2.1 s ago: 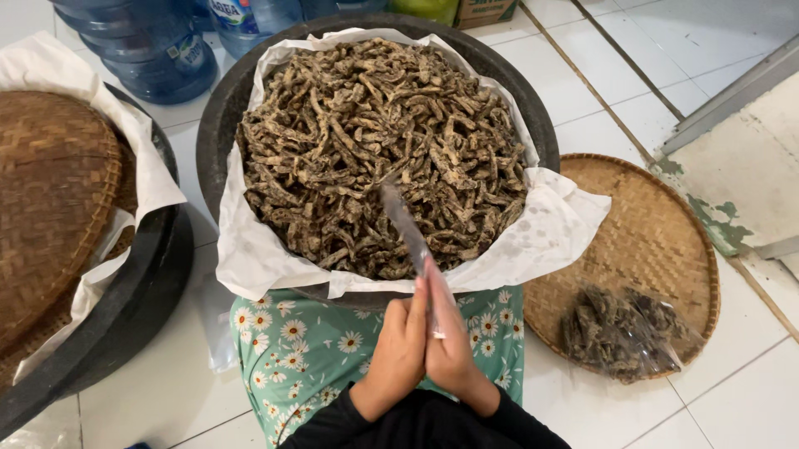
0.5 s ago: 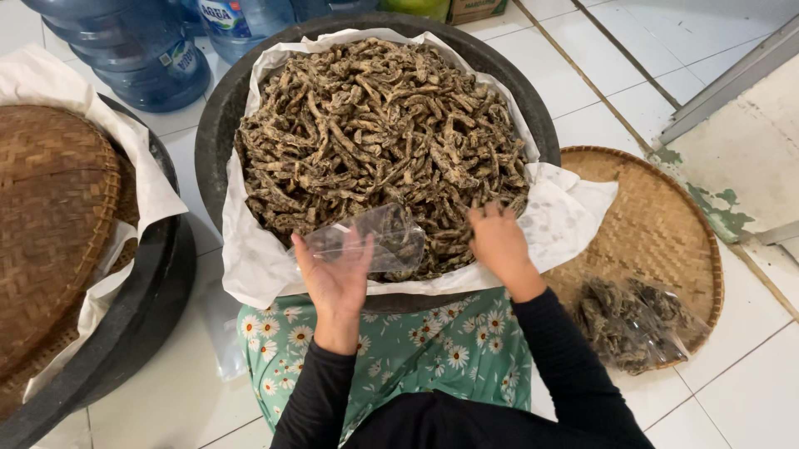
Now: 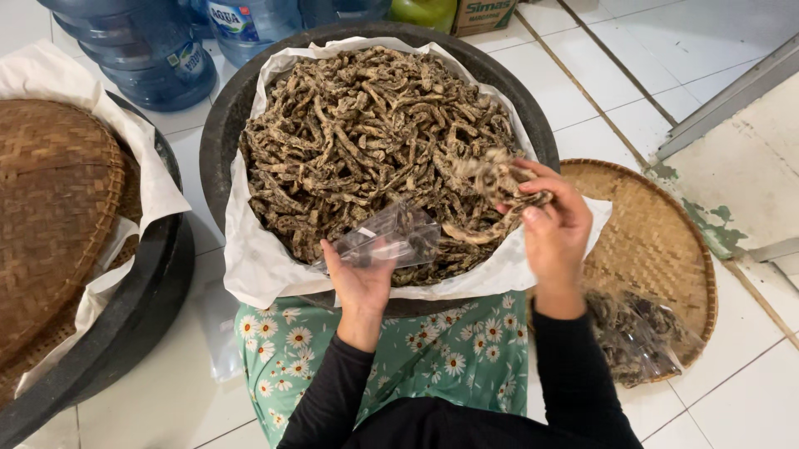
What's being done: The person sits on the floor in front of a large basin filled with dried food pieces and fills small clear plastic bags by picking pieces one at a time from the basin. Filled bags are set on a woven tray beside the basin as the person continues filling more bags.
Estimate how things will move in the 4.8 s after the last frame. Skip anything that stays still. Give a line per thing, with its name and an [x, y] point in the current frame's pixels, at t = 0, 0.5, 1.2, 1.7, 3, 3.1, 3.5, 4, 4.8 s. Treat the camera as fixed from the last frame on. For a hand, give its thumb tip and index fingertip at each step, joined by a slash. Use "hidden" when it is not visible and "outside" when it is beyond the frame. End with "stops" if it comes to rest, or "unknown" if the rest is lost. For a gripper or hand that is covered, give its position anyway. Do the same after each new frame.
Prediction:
small clear plastic bag: [385, 241] [391, 230] [385, 225] [368, 224] [382, 220] [381, 219] [386, 223] stops
handful of dried brown food pieces: [499, 187] [477, 168] [421, 174] [425, 209] [388, 218] [400, 217] [399, 221] [373, 236] [366, 223]
left hand: [324, 244]/[351, 232] [330, 241]/[366, 222] [331, 237]/[368, 219] [307, 240]/[340, 217] [321, 237]/[360, 210] [319, 236]/[359, 208] [324, 236]/[364, 206] [312, 219]/[339, 194] [327, 225]/[330, 194]
right hand: [522, 207]/[521, 189] [479, 200]/[490, 190] [431, 199]/[444, 190] [441, 211]/[450, 200] [408, 213]/[382, 201] [412, 202]/[392, 182] [413, 207]/[411, 193] [422, 272]/[402, 263] [405, 274]/[389, 245]

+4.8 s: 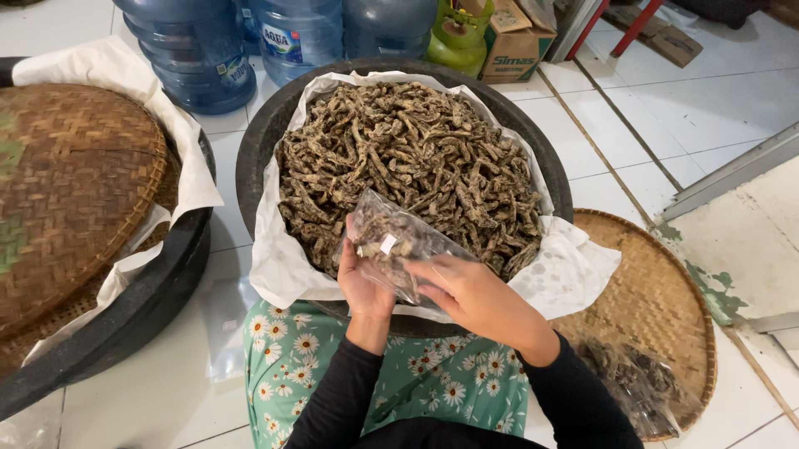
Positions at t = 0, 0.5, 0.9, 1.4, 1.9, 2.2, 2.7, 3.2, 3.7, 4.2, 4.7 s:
small clear plastic bag: [402, 249] [393, 256] [361, 236] [367, 241] [373, 245] [373, 241] [390, 257] [404, 258] [368, 249] [370, 251] [403, 268]
handful of dried brown food pieces: [385, 243] [372, 252] [342, 242] [348, 245] [349, 246] [353, 247] hidden hidden hidden hidden hidden
handful of dried brown food pieces: hidden hidden hidden [438, 285] [457, 256] [475, 230] [427, 260] hidden hidden hidden hidden
dried brown food piece: hidden hidden hidden hidden hidden hidden hidden [397, 379] [397, 379] [400, 375] [448, 274]
left hand: [347, 240]/[354, 211] [334, 244]/[348, 218] [303, 243]/[318, 216] [307, 245]/[323, 220] [313, 245]/[330, 219] [318, 245]/[333, 221] [339, 248]/[360, 227] [351, 251]/[376, 232] [314, 246]/[335, 222] [314, 248]/[334, 223] [355, 257]/[380, 239]
right hand: [421, 296]/[409, 266] [422, 290]/[400, 267] [467, 280]/[439, 257] [451, 276]/[442, 272] [419, 224]/[418, 218] [483, 233]/[493, 222] [428, 276]/[437, 268] [450, 281]/[444, 261] [447, 330]/[447, 322] [405, 373]/[397, 358] [455, 288]/[461, 286]

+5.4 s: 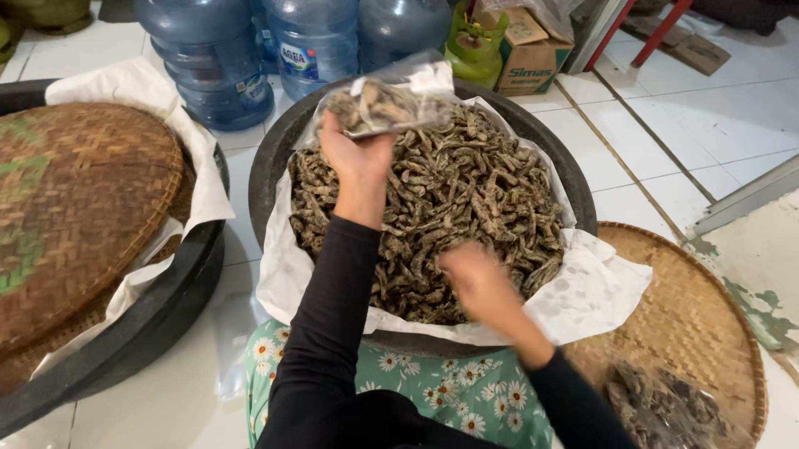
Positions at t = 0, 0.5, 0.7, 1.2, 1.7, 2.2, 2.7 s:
small clear plastic bag: [385, 100] [374, 127] [388, 145] [417, 166] [381, 159] [409, 166] [391, 159]
left hand: [331, 109]/[350, 82] [327, 139]/[341, 112] [337, 154]/[356, 127] [366, 163]/[389, 142] [331, 169]/[352, 142] [359, 167]/[381, 146] [344, 168]/[365, 146]
right hand: [455, 270]/[442, 258] [427, 294]/[433, 280] [428, 277]/[424, 265] [478, 184]/[481, 171] [432, 239]/[431, 222] [477, 184]/[480, 170] [456, 217]/[464, 199]

